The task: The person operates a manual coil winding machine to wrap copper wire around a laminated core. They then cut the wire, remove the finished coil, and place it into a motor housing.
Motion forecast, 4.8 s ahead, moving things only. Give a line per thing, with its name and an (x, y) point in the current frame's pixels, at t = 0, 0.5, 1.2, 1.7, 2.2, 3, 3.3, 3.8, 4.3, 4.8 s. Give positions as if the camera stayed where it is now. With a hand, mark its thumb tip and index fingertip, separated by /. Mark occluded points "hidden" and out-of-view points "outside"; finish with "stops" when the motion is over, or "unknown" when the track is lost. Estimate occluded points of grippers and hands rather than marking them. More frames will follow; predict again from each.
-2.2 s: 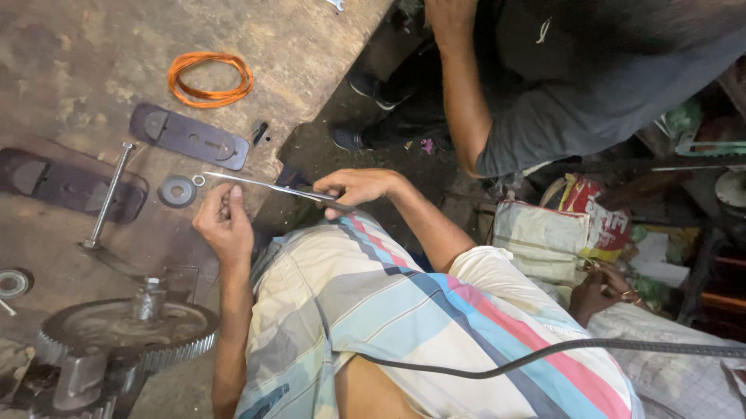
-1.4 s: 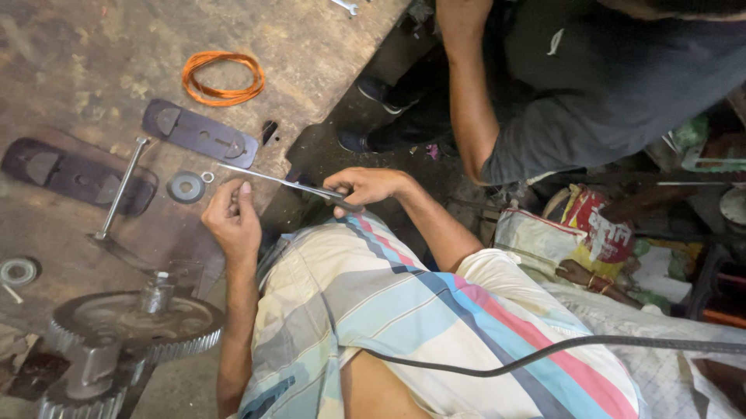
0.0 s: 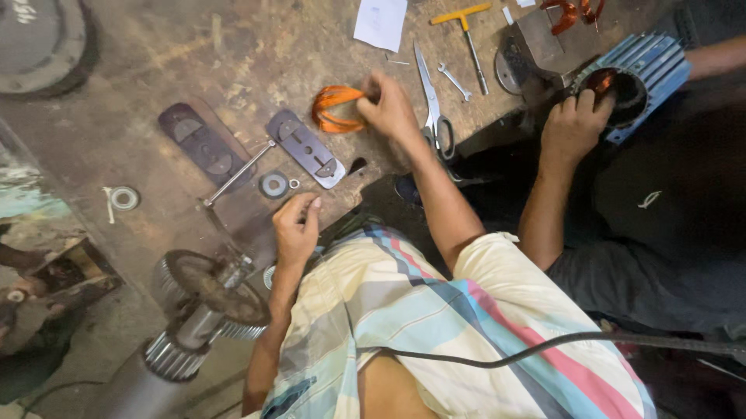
copper wire coil: (342, 109) hidden hidden hidden outside stops
dark oblong coil former plate: (305, 149) (305, 149) (305, 149) (291, 135) hidden hidden hidden hidden hidden hidden
dark oblong coil former plate: (204, 147) (204, 147) (204, 147) (204, 147) (298, 141) (306, 147) stops
brown slotted oblong plate: (224, 135) (224, 135) (224, 135) (224, 135) (224, 135) (192, 137) (263, 194) (312, 130) (306, 168) (306, 168)
left hand: (317, 200)/(314, 197) (313, 206)/(311, 203) (337, 227)/(335, 222) (315, 248)/(316, 248) (316, 266)/(316, 263) (286, 303)/(276, 300) (273, 301)/(282, 294) (307, 241)/(313, 228) outside/(97, 368) outside

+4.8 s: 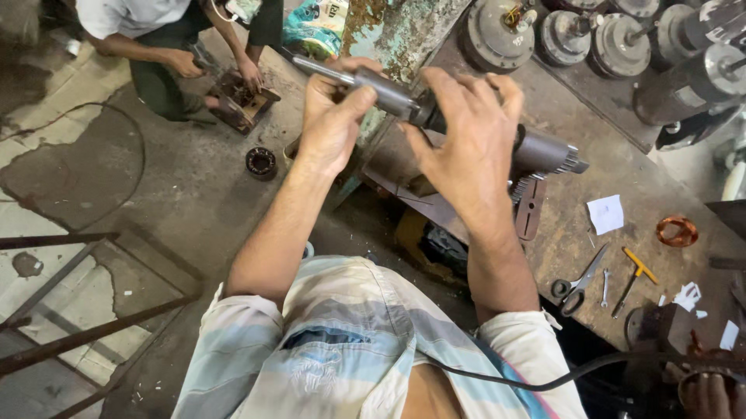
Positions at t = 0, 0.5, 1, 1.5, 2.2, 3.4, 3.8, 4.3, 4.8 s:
dark oblong coil former plate: hidden hidden hidden hidden (493, 213) (499, 293) (469, 286) (406, 274) (395, 259)
dark oblong coil former plate: (511, 211) (511, 211) (511, 211) (511, 211) (500, 208) (506, 286) (458, 278) (390, 264) (377, 251)
brown slotted oblong plate: (530, 209) (530, 209) (530, 209) (530, 209) (522, 210) (507, 283) (438, 279) (376, 254) (360, 245)
cylindrical steel spacer sleeve: (384, 93) (120, 52) (331, 90) (403, 114) stops
small steel ball bearing: (420, 109) (209, 78) (396, 272) (418, 247) (457, 202) stops
left hand: (367, 90)/(369, 69) (99, 69)/(117, 43) (328, 117)/(332, 77) (275, 136)/(289, 118) (503, 217)/(492, 190) (477, 285)/(479, 273) (414, 263)/(442, 263) (365, 235)/(396, 245) (354, 227)/(378, 236)
right hand: (402, 125)/(423, 67) (230, 134)/(211, 89) (382, 278)/(394, 264) (433, 217)/(449, 206) (509, 214)/(509, 201) (477, 296)/(519, 279) (436, 283)/(488, 254) (388, 260)/(429, 224) (379, 231)/(397, 196)

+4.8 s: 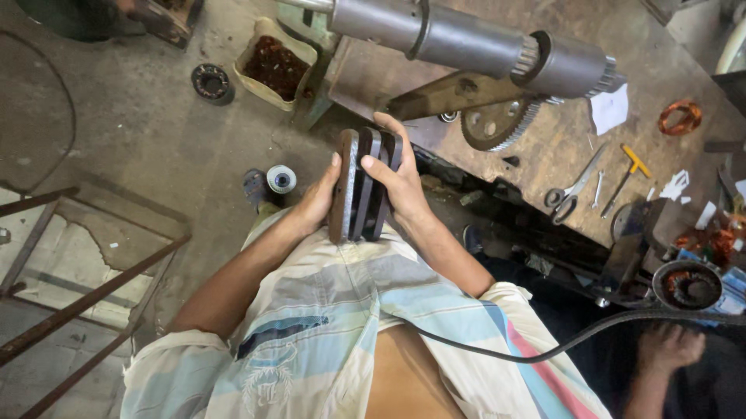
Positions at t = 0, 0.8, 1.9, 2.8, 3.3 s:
dark oblong coil former plate: (384, 186) (376, 175) outside (305, 9) (348, 5)
dark oblong coil former plate: (364, 185) (357, 177) outside outside outside
brown slotted oblong plate: (344, 186) (337, 180) outside outside outside
left hand: (333, 156)/(362, 160) (328, 153)/(354, 153) outside outside (296, 48)/outside
right hand: (363, 163)/(379, 115) (345, 166)/(346, 97) (375, 154)/(365, 137) (362, 161)/(353, 154) (360, 162)/(352, 156)

